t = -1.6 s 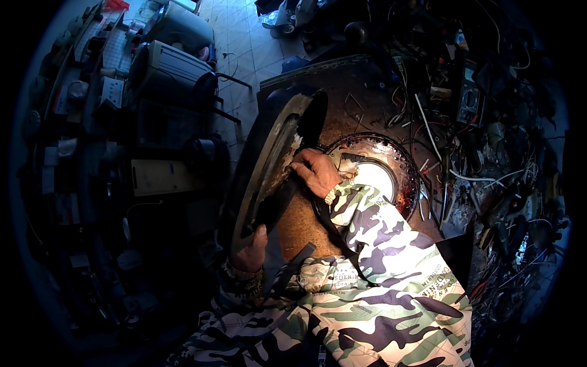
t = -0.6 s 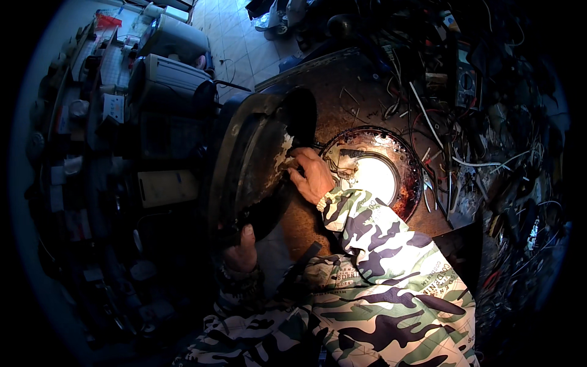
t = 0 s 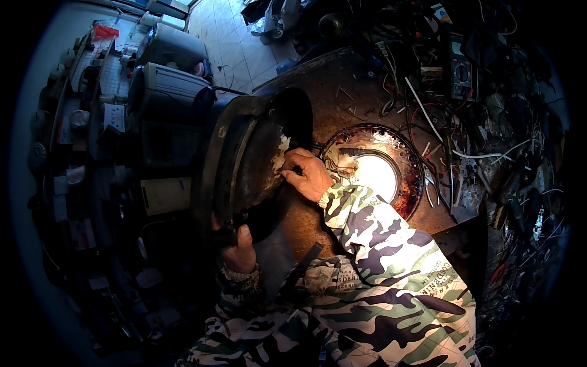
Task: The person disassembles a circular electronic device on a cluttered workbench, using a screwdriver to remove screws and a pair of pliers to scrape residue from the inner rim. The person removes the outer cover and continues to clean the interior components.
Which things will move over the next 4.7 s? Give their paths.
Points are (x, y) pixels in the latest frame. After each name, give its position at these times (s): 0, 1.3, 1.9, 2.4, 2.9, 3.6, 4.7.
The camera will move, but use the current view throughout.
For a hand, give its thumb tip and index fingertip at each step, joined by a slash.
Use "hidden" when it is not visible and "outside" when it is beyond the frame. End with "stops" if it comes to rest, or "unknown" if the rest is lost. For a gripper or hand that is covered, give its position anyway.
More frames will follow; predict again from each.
thin short wire: hidden hidden hidden (363, 181) (389, 181) (392, 170) hidden
left hand: (243, 227)/(220, 201) (243, 229)/(215, 207) (237, 229)/(215, 211) (238, 223)/(212, 205) (243, 223)/(221, 198) stops
right hand: (286, 174)/(287, 164) (290, 167)/(293, 167) (305, 163)/(307, 159) (370, 183)/(370, 183) (407, 181)/(404, 182) (399, 167)/(400, 163) (370, 177)/(373, 176)

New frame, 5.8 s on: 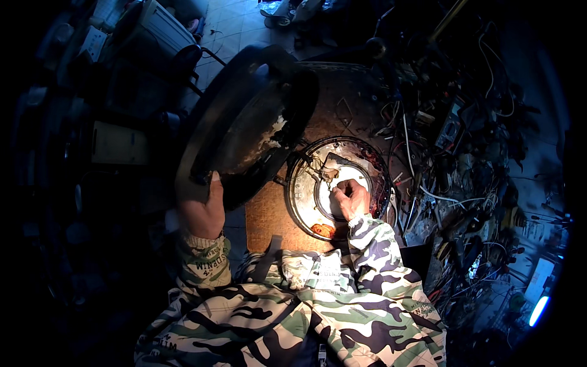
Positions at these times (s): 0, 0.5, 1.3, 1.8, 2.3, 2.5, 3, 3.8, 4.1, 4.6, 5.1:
black round appliance cover: (249, 126) (236, 125) (245, 127) (239, 131) (244, 124) (241, 126) (224, 129) (195, 114) (201, 119) (229, 123) (240, 125)
red-handled needle-nose pliers: (435, 295) (435, 295) (435, 295) (435, 295) (435, 295) (435, 295) (435, 295) (435, 295) (435, 295) (417, 283) (385, 263)
left hand: (213, 175)/(200, 153) (205, 169)/(195, 150) (209, 178)/(206, 162) (203, 180)/(193, 161) (200, 168)/(192, 149) (191, 168)/(183, 151) (174, 161)/(172, 155) (148, 147)/(147, 146) (163, 147)/(161, 144) (181, 163)/(173, 152) (197, 169)/(192, 153)
right hand: (336, 190)/(341, 189) (334, 197)/(340, 190) (338, 181)/(343, 177) (384, 190)/(394, 183) (385, 202)/(392, 198) (389, 213)/(391, 212) (407, 223)/(412, 230) (403, 229)/(406, 227) (428, 254)/(429, 256) (427, 289)/(430, 291) (463, 279)/(461, 277)

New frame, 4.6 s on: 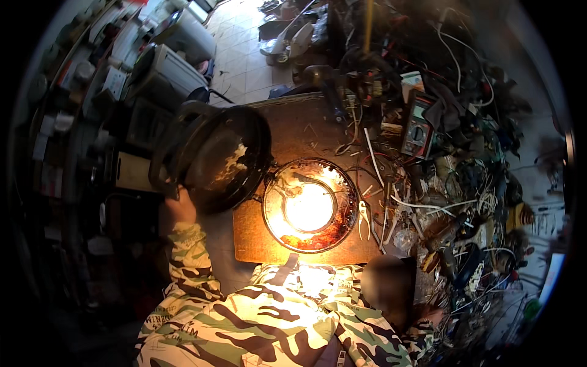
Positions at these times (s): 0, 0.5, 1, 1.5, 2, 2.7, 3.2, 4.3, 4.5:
black round appliance cover: (213, 156) (214, 156) (216, 152) (213, 152) (222, 150) (211, 145) (211, 144) (213, 150) (214, 151)
red-handled needle-nose pliers: (399, 292) (352, 266) (297, 231) (288, 206) hidden hidden hidden (320, 221) (318, 227)
left hand: (178, 185)/(174, 177) (185, 188)/(183, 177) (203, 187)/(198, 178) (207, 191)/(193, 172) (210, 192)/(195, 175) (204, 182)/(192, 169) (201, 182)/(194, 170) (190, 190)/(185, 172) (192, 189)/(185, 174)
right hand: (431, 305)/(435, 308) (462, 291)/(461, 289) (290, 244)/(288, 234) (288, 209)/(293, 206) (278, 217)/(296, 200) (277, 214)/(296, 212) (276, 213)/(291, 210) (313, 224)/(314, 225) (312, 232)/(312, 232)

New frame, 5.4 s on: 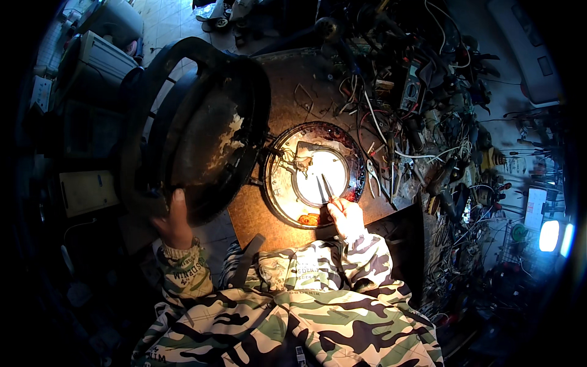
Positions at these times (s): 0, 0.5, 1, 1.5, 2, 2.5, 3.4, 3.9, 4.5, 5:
black round appliance cover: (197, 131) (198, 131) (199, 129) (201, 129) (198, 132) (191, 131) (202, 120) (196, 128) (192, 135) (183, 139)
red-handled needle-nose pliers: (332, 197) (335, 194) (341, 159) (335, 141) (333, 134) (303, 158) (287, 131) (358, 181) (375, 175) (375, 180)
stained insulation piece with wiring: (304, 159) (304, 159) (304, 159) (304, 159) (300, 152) (257, 167) (245, 153) (254, 151) stops
left hand: (178, 193)/(161, 173) (178, 192)/(161, 172) (181, 194)/(161, 176) (181, 196)/(158, 181) (183, 199)/(157, 183) (184, 192)/(167, 176) (195, 183)/(177, 167) (184, 189)/(171, 175) (166, 191)/(153, 175) (149, 189)/(140, 177)
right hand: (328, 206)/(329, 204) (335, 199)/(338, 197) (346, 171)/(349, 166) (348, 143)/(343, 139) (344, 135)/(338, 130) (316, 165)/(319, 164) (294, 132)/(305, 132) (360, 184)/(359, 192) (371, 182)/(380, 178) (386, 187)/(391, 186)

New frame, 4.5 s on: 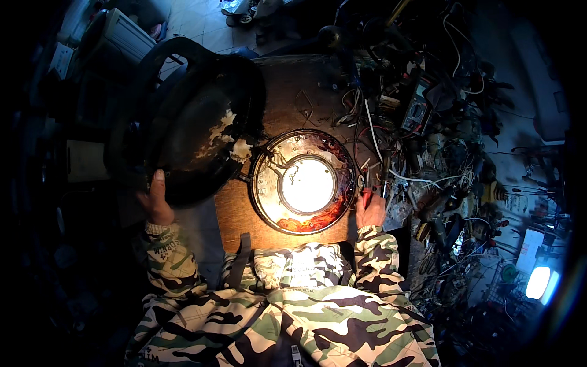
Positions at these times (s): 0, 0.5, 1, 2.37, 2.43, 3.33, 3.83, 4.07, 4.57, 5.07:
black round appliance cover: (190, 124) (183, 126) (184, 125) (226, 113) (194, 117) (191, 108) (176, 112) (174, 114) (174, 120) (175, 122)
grimy cylindrical power tool: hidden (435, 204) (435, 204) (435, 204) (435, 204) (435, 204) (435, 204) (432, 188) (446, 177) (446, 177)
left hand: (158, 171)/(149, 155) (144, 167)/(138, 154) (144, 171)/(133, 159) (166, 160)/(162, 152) (154, 159)/(158, 156) (153, 171)/(149, 150) (144, 174)/(144, 155) (147, 166)/(142, 152) (147, 176)/(145, 163) (144, 169)/(145, 162)
right hand: (362, 197)/(373, 195) (377, 206)/(382, 205) (363, 208)/(368, 208) (376, 223)/(378, 221) (372, 224)/(374, 221) (411, 250)/(421, 249) (421, 229)/(433, 221) (417, 212)/(431, 209) (429, 195)/(440, 193) (367, 211)/(371, 208)

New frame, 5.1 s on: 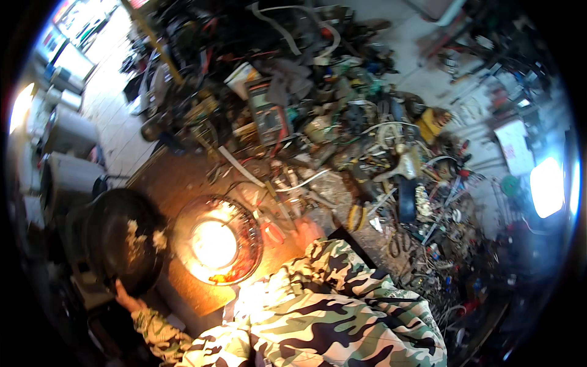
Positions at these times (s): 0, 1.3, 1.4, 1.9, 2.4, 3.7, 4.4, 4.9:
black round appliance cover: (119, 241) (120, 244) (123, 241) (120, 236) (122, 231) (133, 244) (133, 244) (123, 241)
red-handled screwdriver: hidden hidden hidden (236, 238) (213, 248) hidden (219, 234) (201, 244)
left hand: (117, 281)/(117, 276) (122, 284)/(117, 283) (121, 281)/(118, 280) (126, 278)/(119, 275) (136, 274)/(127, 268) (139, 281)/(119, 268) (142, 280)/(119, 266) (128, 277)/(116, 266)
right hand: (295, 233)/(299, 227) (480, 166)/(484, 169) (478, 172)/(482, 172) (247, 237)/(249, 234) (214, 248)/(219, 244) (225, 249)/(228, 246) (213, 244)/(223, 237) (198, 248)/(204, 241)

